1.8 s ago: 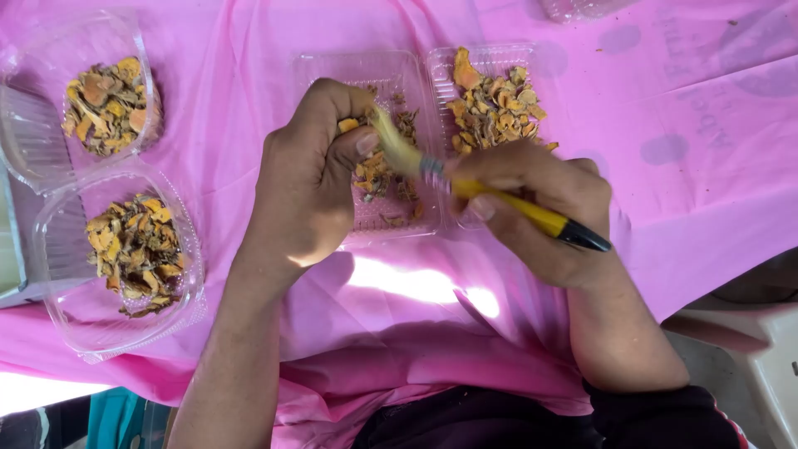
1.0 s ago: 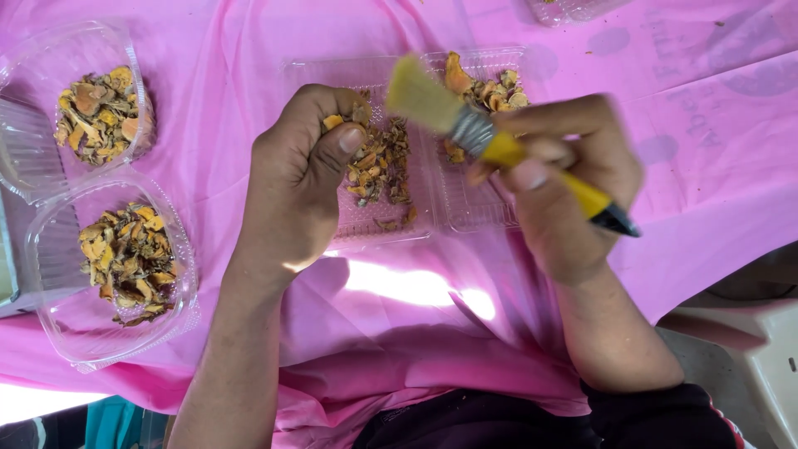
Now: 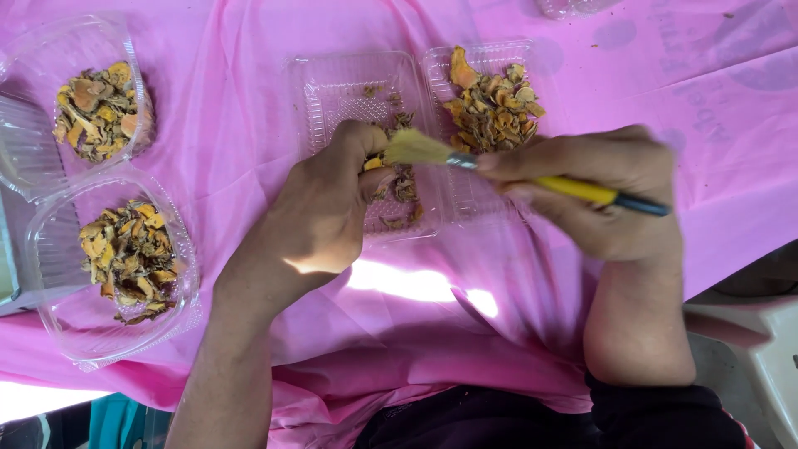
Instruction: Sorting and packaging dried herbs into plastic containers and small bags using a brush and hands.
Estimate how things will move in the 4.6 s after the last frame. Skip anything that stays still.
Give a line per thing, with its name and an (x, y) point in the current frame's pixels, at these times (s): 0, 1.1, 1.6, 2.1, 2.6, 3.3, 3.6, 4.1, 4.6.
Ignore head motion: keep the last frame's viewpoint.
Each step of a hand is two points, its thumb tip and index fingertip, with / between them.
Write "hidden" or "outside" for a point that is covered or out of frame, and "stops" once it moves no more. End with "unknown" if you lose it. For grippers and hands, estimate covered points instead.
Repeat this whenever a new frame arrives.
yellow-handled paintbrush: (526, 177) (678, 66) (685, 67) (395, 217) (378, 159) (365, 158) (354, 197) (408, 194) (387, 161)
pinch of dried orange herb slices: (378, 161) (429, 50) hidden hidden hidden hidden hidden hidden hidden
small heap of dried herb bits: (398, 178) (398, 178) (398, 178) (398, 178) (370, 207) (364, 211) (360, 192) (351, 156) (357, 219)
left hand: (354, 198)/(389, 155) (434, 59)/(440, 77) (493, 83)/(459, 124) (299, 137)/(294, 153) (281, 125)/(293, 151) (281, 122)/(291, 150) (278, 126)/(288, 147) (281, 125)/(281, 160) (276, 125)/(281, 159)
right hand: (510, 200)/(498, 170) (704, 61)/(703, 50) (700, 64)/(703, 38) (366, 230)/(360, 231) (351, 155)/(353, 171) (344, 155)/(342, 174) (320, 192)/(323, 205) (382, 184)/(379, 199) (411, 203)/(320, 189)

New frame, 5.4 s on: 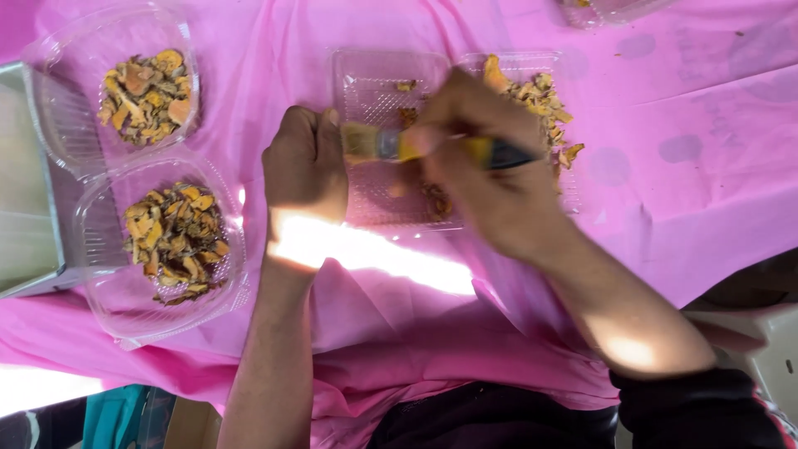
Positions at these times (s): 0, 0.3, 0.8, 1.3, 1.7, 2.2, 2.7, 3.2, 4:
yellow-handled paintbrush: (439, 147) (447, 133) (429, 48) (460, 81) (462, 75) (454, 47) (552, 83) (548, 115) (594, 115)
small heap of dried herb bits: (433, 197) (433, 197) (433, 197) (427, 162) (428, 163) (465, 159) stops
left hand: (327, 112)/(333, 138) (325, 113)/(331, 143) (326, 120)/(324, 146) (325, 112)/(325, 139) (328, 113)/(325, 137) (337, 116)/(330, 128) (385, 151)/(395, 102) (438, 169)/(496, 139) (400, 134)/(403, 148)
right hand: (418, 135)/(422, 161) (438, 116)/(437, 148) (394, 32)/(415, 61) (402, 67)/(453, 105) (405, 55)/(458, 101) (407, 41)/(417, 66) (517, 61)/(504, 90) (528, 103)/(515, 114) (610, 112)/(590, 78)

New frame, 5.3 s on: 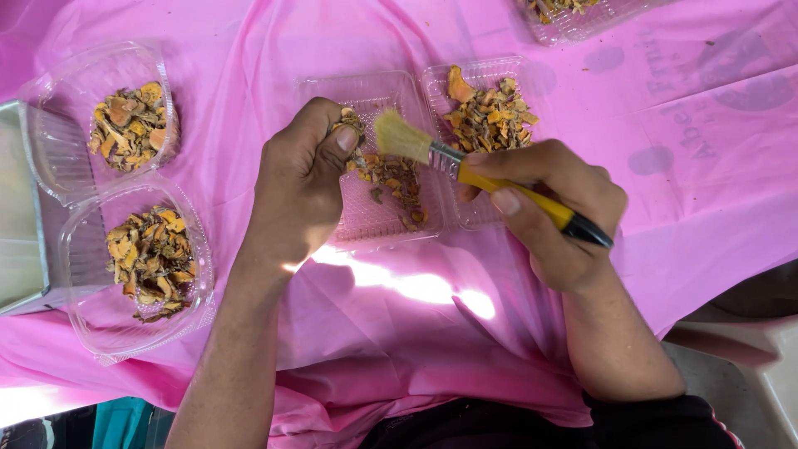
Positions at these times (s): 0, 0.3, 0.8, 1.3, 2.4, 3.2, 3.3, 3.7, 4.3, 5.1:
yellow-handled paintbrush: (490, 178) (484, 191) (454, 205) (476, 200) (458, 177) (512, 166) (484, 190) (498, 195) (496, 193) (486, 179)
pinch of dried orange herb slices: (349, 123) (346, 120) (348, 123) (343, 125) (351, 142) (371, 151) (366, 159) (374, 158) (368, 163) (337, 130)
left hand: (351, 126)/(340, 158) (348, 126)/(336, 158) (349, 126)/(341, 158) (344, 135)/(350, 160) (356, 145)/(382, 149) (350, 172)/(384, 143) (355, 172)/(388, 144) (349, 188)/(392, 156) (362, 180)/(392, 152) (340, 140)/(351, 153)
right hand: (495, 194)/(479, 176) (486, 205)/(470, 182) (469, 221)/(453, 204) (485, 227)/(462, 198) (476, 200)/(465, 176) (511, 191)/(498, 169) (499, 207)/(489, 183) (506, 210)/(487, 198) (504, 203)/(481, 193) (496, 201)/(481, 177)

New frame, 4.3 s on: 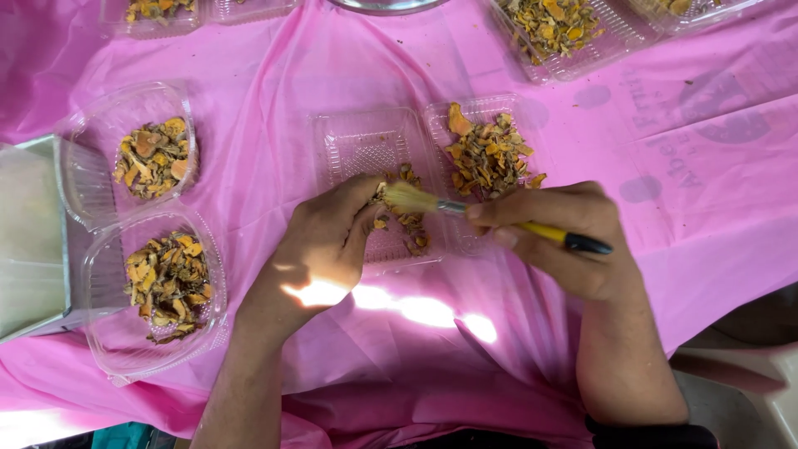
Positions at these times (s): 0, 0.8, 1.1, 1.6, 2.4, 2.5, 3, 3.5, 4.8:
yellow-handled paintbrush: (495, 220) (486, 207) (490, 226) (459, 233) (499, 206) (467, 219) (514, 210) (661, 130) (423, 223)
pinch of dried orange herb slices: (378, 192) (350, 163) (360, 159) (359, 152) (363, 171) (364, 180) (372, 179) (494, 136) hidden
small heap of dried herb bits: (408, 221) (408, 221) (408, 221) (408, 221) (408, 221) (408, 221) (408, 221) (408, 221) (361, 219)
left hand: (372, 208)/(399, 182) (352, 172)/(362, 183) (364, 164)/(374, 178) (356, 163)/(380, 157) (366, 172)/(389, 175) (374, 175)/(393, 185) (367, 191)/(376, 194) (483, 140)/(462, 158) (333, 222)/(309, 187)
right hand: (504, 229)/(482, 220) (496, 227)/(481, 205) (496, 237)/(480, 215) (470, 245)/(445, 227) (470, 235)/(450, 216) (469, 236)/(448, 215) (525, 216)/(508, 212) (691, 140)/(683, 122) (418, 228)/(401, 229)

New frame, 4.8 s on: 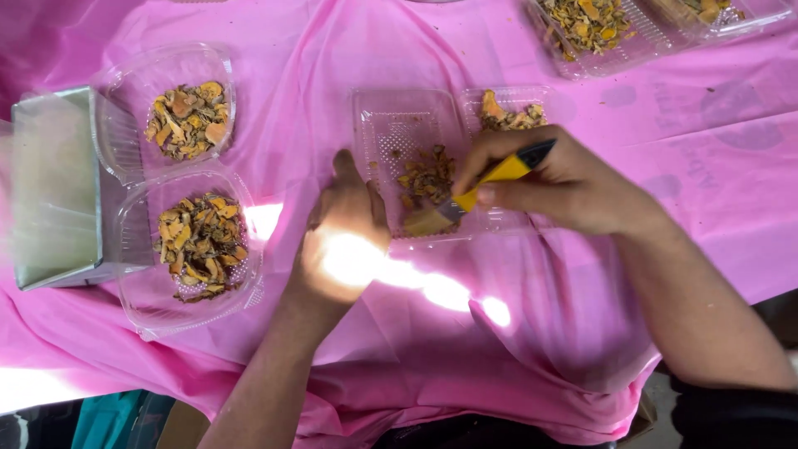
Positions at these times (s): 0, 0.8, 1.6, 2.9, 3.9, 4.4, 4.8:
yellow-handled paintbrush: (480, 190) (474, 146) (463, 124) (481, 95) (424, 121) (439, 116) (453, 119)
small heap of dried herb bits: (428, 178) (415, 157) (421, 162) (433, 153) (424, 165) stops
left hand: (369, 195)/(348, 159) (367, 204)/(358, 179) (366, 175)/(341, 145) (358, 174)/(346, 140) (359, 175)/(355, 153) (350, 175)/(355, 148) (353, 175)/(354, 150)
right hand: (476, 194)/(457, 195) (485, 152)/(450, 159) (462, 143)/(437, 130) (460, 114)/(447, 119) (413, 124)/(398, 132) (421, 120)/(409, 132) (433, 132)/(419, 146)

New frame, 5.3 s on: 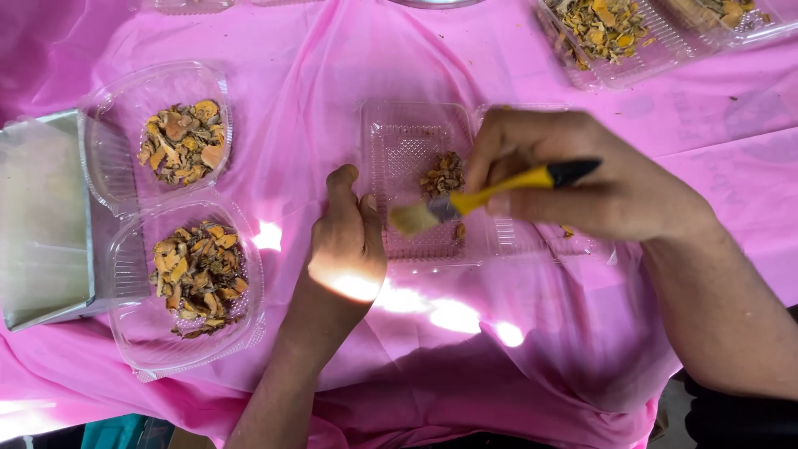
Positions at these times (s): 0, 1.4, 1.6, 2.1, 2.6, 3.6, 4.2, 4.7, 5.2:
yellow-handled paintbrush: (493, 193) (548, 151) (633, 123) (623, 147) (595, 146) (590, 144) (586, 148) (583, 184) (631, 168)
small heap of dried herb bits: (444, 177) (464, 165) (521, 177) stops
left hand: (361, 205)/(362, 176) (375, 202)/(375, 151) (445, 209)/(451, 154) (418, 185)/(393, 198) (437, 203)/(468, 173) (459, 210)/(497, 171) (451, 203)/(491, 155) (466, 168)/(455, 188) (466, 179)/(455, 195)
right hand: (493, 200)/(475, 186) (547, 167)/(526, 152) (636, 135)/(626, 109) (631, 153)/(630, 135) (600, 154)/(595, 135) (595, 151)/(589, 130) (588, 153)/(585, 131) (610, 200)/(594, 174) (649, 197)/(631, 170)

